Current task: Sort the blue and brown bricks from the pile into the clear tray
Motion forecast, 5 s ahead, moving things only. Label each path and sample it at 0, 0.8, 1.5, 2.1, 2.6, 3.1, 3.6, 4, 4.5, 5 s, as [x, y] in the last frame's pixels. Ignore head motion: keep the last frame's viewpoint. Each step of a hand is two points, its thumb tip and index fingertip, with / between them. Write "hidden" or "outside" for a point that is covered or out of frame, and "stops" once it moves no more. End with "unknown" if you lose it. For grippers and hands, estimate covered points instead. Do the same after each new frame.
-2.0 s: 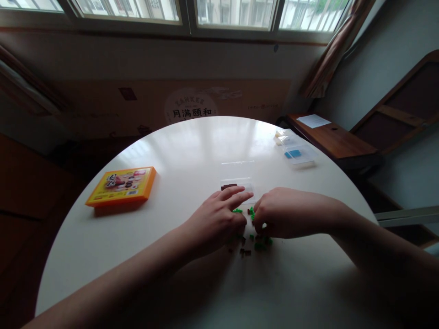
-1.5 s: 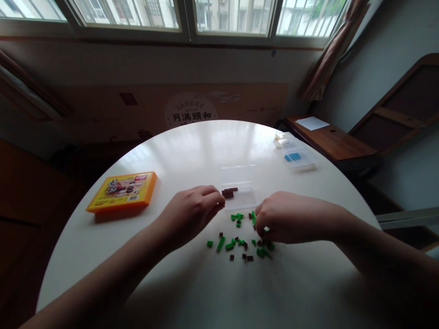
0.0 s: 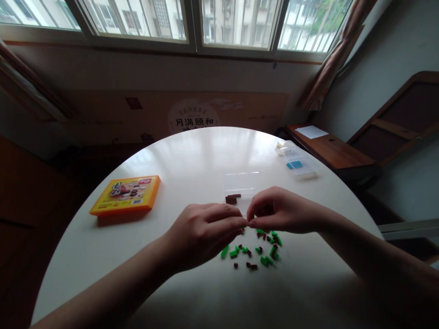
small brown brick: [248, 223] [213, 223] [209, 225] stops
left hand: [239, 232]/[247, 228] [212, 222]/[212, 224] [207, 225]/[207, 226] [207, 225]/[200, 224] [205, 226]/[195, 223] [204, 225]/[193, 222] [204, 226]/[193, 223] stops
right hand: [252, 231]/[249, 229] [287, 251]/[285, 261] [291, 245]/[285, 254] [289, 252]/[287, 261] [289, 251]/[290, 259] [287, 252]/[291, 260] [288, 250]/[290, 259] [288, 253]/[292, 261] [291, 252]/[292, 262] [297, 261]/[299, 271]

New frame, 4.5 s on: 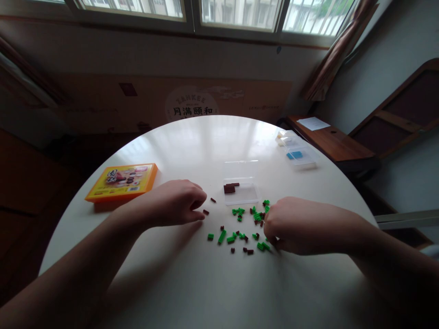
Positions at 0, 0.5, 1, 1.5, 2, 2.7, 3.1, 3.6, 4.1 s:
small brown brick: hidden hidden [259, 205] [243, 191] [244, 192] [238, 189] [236, 189] [233, 189] [232, 189]
left hand: [201, 216]/[188, 212] [204, 215]/[187, 211] [210, 186]/[197, 196] [212, 181]/[205, 189] [210, 180]/[202, 190] [210, 179]/[202, 191] [211, 181]/[202, 192] stops
right hand: [286, 238]/[286, 246] [291, 246]/[293, 255] [268, 208]/[266, 215] [251, 190]/[258, 198] [253, 190]/[250, 196] [249, 192]/[243, 197] [248, 192]/[239, 195] [246, 191]/[241, 196] [244, 191]/[235, 193]

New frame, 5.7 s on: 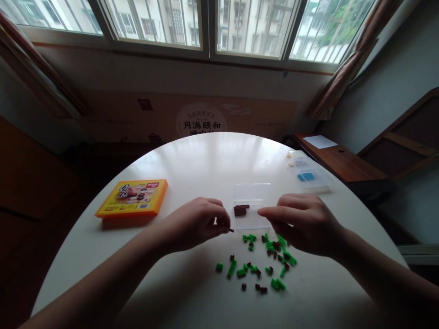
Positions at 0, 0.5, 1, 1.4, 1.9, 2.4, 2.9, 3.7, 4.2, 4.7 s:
small brown brick: [231, 230] [248, 238] [257, 211] [261, 210] [257, 210] [255, 211] [251, 211] [247, 210] stops
left hand: [226, 230]/[229, 234] [246, 241]/[246, 243] [231, 220]/[231, 220] [226, 216]/[230, 211] [224, 211]/[228, 204] [222, 209]/[226, 207] stops
right hand: [272, 219]/[262, 217] [259, 244]/[253, 240] [266, 214]/[260, 214] [266, 211]/[263, 214] [262, 212]/[259, 214] [262, 211]/[257, 212] [258, 212]/[254, 216] [252, 213]/[250, 215] stops

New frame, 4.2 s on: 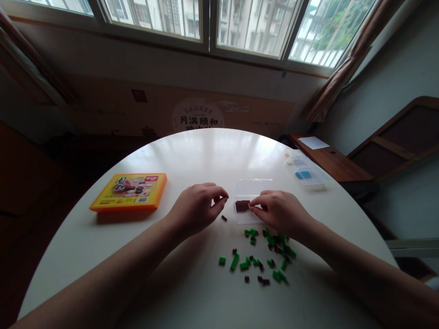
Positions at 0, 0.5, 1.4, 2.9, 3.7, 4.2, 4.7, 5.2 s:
small brown brick: [224, 218] [224, 218] [225, 219] [258, 203] [253, 206] [251, 205] stops
left hand: [224, 201]/[227, 203] [224, 201]/[227, 203] [220, 219]/[227, 222] [229, 204]/[231, 206] [239, 226]/[244, 223] [238, 228]/[242, 225] [237, 226]/[239, 228] [238, 223]/[237, 227]
right hand: [253, 208]/[250, 210] [253, 208]/[249, 209] [263, 202]/[257, 202] [264, 204]/[261, 206] [258, 206]/[255, 209] [257, 207]/[253, 209] stops

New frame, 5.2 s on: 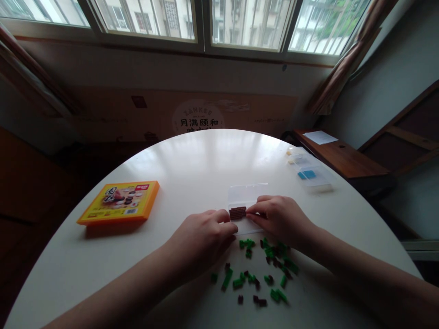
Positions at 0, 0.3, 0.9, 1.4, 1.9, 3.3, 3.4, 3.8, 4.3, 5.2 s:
left hand: [232, 235]/[232, 238] [231, 234]/[229, 239] [230, 235]/[233, 232] [233, 236]/[235, 227] [235, 235]/[234, 226] [232, 236]/[231, 232] [232, 236]/[230, 234] [233, 238]/[231, 232] [238, 238]/[230, 234] [241, 235]/[231, 228]

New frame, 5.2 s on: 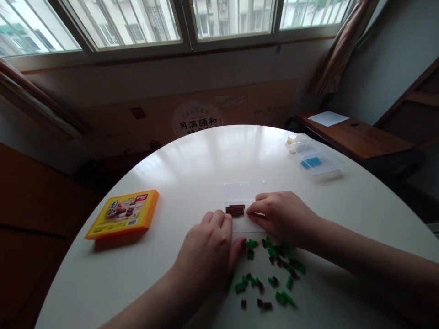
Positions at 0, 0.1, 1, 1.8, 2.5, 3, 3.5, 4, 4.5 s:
left hand: [241, 237]/[232, 230] [240, 236]/[231, 230] [237, 240]/[228, 240] [236, 242]/[229, 239] [237, 242]/[228, 240] [236, 242]/[231, 232] [212, 206]/[203, 223] [213, 208]/[207, 220] [214, 208]/[208, 219]
right hand: [254, 215]/[252, 220] [254, 215]/[254, 222] [252, 217]/[252, 224] [247, 217]/[247, 219] [248, 217]/[248, 220] [275, 226]/[274, 234] [285, 240]/[282, 259] [281, 245]/[276, 261] [276, 257]/[275, 271]

